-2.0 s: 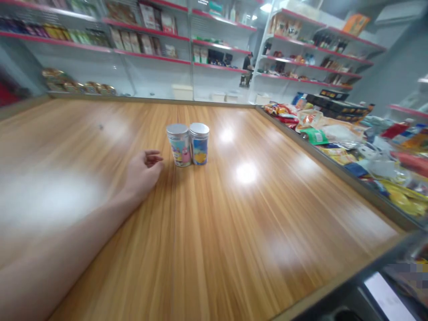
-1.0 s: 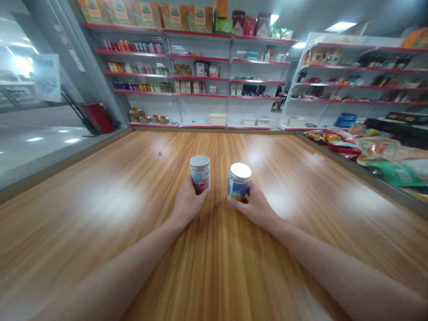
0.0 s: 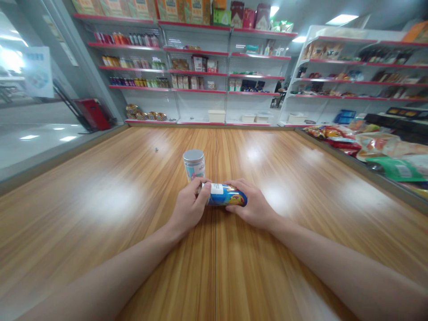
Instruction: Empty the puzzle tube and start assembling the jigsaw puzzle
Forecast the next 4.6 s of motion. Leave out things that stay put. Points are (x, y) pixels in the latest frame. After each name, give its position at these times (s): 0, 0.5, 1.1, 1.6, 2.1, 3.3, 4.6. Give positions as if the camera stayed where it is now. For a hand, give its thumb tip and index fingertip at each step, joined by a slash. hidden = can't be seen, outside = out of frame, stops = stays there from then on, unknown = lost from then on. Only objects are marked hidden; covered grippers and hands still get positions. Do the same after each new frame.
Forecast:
clear plastic puzzle tube: (225, 194) (226, 195) (228, 191) (239, 178) (242, 177) (230, 190) (242, 184)
round silver lid: (203, 192) (204, 193) (201, 196) (210, 206) hidden (176, 199) (176, 199)
blue cartoon picture sheet: (227, 194) (227, 195) (231, 191) (242, 178) (246, 177) (232, 189) (243, 183)
left hand: (210, 183)/(211, 187) (209, 182)/(211, 191) (202, 179)/(209, 188) (209, 193)/(212, 192) (200, 201)/(211, 195) (215, 188)/(232, 197) (215, 199)/(222, 194)
right hand: (229, 208)/(225, 186) (230, 206)/(225, 185) (232, 204)/(230, 183) (250, 181)/(247, 173) (258, 171)/(251, 174) (233, 198)/(234, 190) (243, 191)/(245, 180)

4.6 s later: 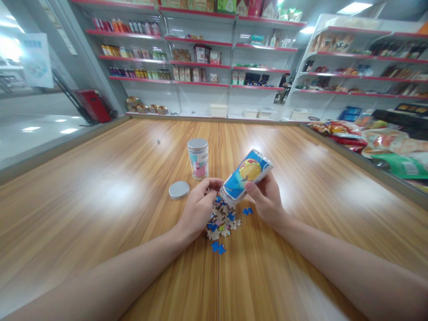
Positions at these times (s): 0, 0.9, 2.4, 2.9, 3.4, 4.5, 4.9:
clear plastic puzzle tube: (246, 177) (258, 168) (244, 171) (254, 160) stops
blue cartoon picture sheet: (247, 176) (258, 167) (245, 172) (254, 162) stops
lidded puzzle tube with pink cartoon: (198, 159) (198, 159) (198, 159) (197, 159) (207, 161) (226, 168) (225, 156)
left hand: (218, 191)/(224, 186) (227, 201)/(231, 197) (216, 191)/(220, 180) (207, 175)/(188, 155) (210, 179)/(195, 156) (222, 194)/(228, 189) (216, 185)/(219, 179)
right hand: (247, 183)/(249, 172) (252, 169)/(255, 165) (247, 180)/(246, 175) (255, 169)/(264, 154) (263, 174)/(268, 156) (235, 200)/(226, 191) (250, 173)/(263, 157)

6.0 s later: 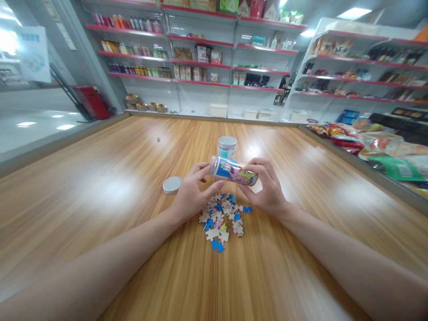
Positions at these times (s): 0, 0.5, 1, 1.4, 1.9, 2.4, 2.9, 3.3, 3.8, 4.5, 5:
clear plastic puzzle tube: (234, 172) (231, 175) (229, 178) (230, 180) (229, 182) (230, 183) (229, 184) (231, 182) (235, 177) (234, 180) (241, 181)
blue cartoon picture sheet: (236, 172) (234, 174) (232, 178) (232, 180) (231, 182) (232, 183) (232, 184) (233, 182) (237, 177) (236, 181) (245, 182)
left hand: (222, 182)/(221, 167) (200, 164)/(214, 170) (210, 173)/(213, 172) (214, 179)/(213, 177) (215, 181)/(213, 177) (215, 182)/(213, 179) (215, 182)/(214, 180) (215, 182)/(213, 180) (215, 177)/(213, 180) (225, 190)/(226, 191) (230, 196)/(226, 174)
right hand: (243, 184)/(244, 169) (243, 185)/(241, 173) (241, 190)/(239, 178) (242, 192)/(240, 180) (243, 195)/(240, 183) (243, 197)/(244, 183) (242, 199)/(244, 184) (243, 197)/(247, 180) (247, 189)/(250, 171) (250, 183)/(247, 173) (256, 165)/(245, 177)

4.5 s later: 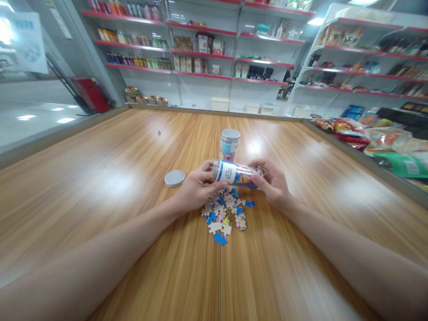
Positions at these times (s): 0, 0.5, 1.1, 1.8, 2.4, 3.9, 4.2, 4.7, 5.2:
clear plastic puzzle tube: (237, 174) (244, 175) (242, 174) (243, 174) (243, 174) (237, 181) (238, 181) (241, 180) (242, 187)
blue cartoon picture sheet: (239, 175) (248, 176) (246, 174) (247, 175) (247, 175) (240, 181) (241, 182) (243, 179) (245, 187)
left hand: (227, 184)/(228, 185) (232, 189)/(229, 167) (234, 190)/(230, 165) (231, 186)/(227, 164) (232, 187)/(226, 166) (218, 176)/(220, 175) (219, 176)/(220, 176) (221, 178)/(222, 176) (223, 186)/(226, 187)
right hand: (253, 176)/(250, 167) (260, 159)/(247, 171) (260, 162)/(249, 166) (260, 162)/(248, 167) (261, 163)/(249, 167) (258, 171)/(246, 173) (259, 168)/(246, 172) (262, 163)/(248, 170) (256, 167)/(245, 177)

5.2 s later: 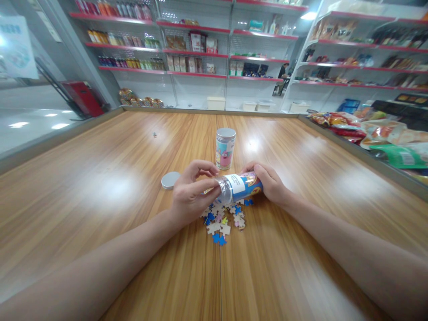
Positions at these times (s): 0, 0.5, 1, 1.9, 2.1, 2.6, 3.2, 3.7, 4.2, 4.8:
clear plastic puzzle tube: (240, 186) (240, 189) (241, 188) (238, 179) (238, 177) (242, 175) (213, 176) (219, 187) (227, 196) (225, 194)
blue cartoon picture sheet: (243, 185) (243, 188) (244, 187) (242, 179) (242, 177) (246, 175) (213, 178) (213, 187) (221, 197) (219, 195)
left hand: (221, 186)/(223, 187) (221, 189)/(223, 192) (219, 187)/(224, 187) (232, 194)/(236, 193) (227, 188)/(233, 187) (229, 189)/(235, 182) (234, 192)/(220, 165) (223, 193)/(227, 171) (225, 197)/(238, 178) (236, 207)/(232, 178)
right hand: (253, 165)/(243, 176) (248, 168)/(243, 179) (249, 167)/(244, 177) (257, 163)/(248, 172) (258, 163)/(248, 172) (262, 161)/(251, 170) (230, 195)/(230, 176) (243, 196)/(236, 183) (240, 198)/(241, 200) (243, 196)/(241, 198)

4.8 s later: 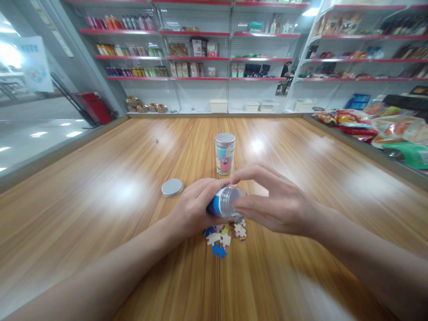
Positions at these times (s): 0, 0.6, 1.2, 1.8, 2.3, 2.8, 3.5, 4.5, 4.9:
clear plastic puzzle tube: (225, 203) (224, 201) (230, 209) (229, 211) (230, 213) (224, 203) (189, 170) (199, 155) (199, 155)
blue cartoon picture sheet: (218, 204) (217, 203) (222, 211) (222, 213) (221, 215) (228, 202) (278, 152) (249, 170) (258, 188)
bunch of jigsaw pieces: (223, 236) (223, 236) (223, 236) (223, 236) (223, 236) (223, 236) (223, 236) (230, 228) (233, 249)
left hand: (237, 216)/(231, 186) (226, 204)/(232, 186) (232, 212)/(238, 191) (227, 211)/(241, 191) (225, 211)/(238, 194) (230, 211)/(231, 185) (208, 174)/(189, 156) (237, 210)/(242, 199) (219, 179)/(223, 181)
right hand: (243, 207)/(240, 209) (243, 195)/(234, 197) (243, 206)/(235, 205) (239, 212)/(240, 215) (241, 198)/(226, 197) (249, 195)/(240, 201) (284, 151)/(288, 143) (264, 173)/(263, 173) (271, 171)/(259, 172)

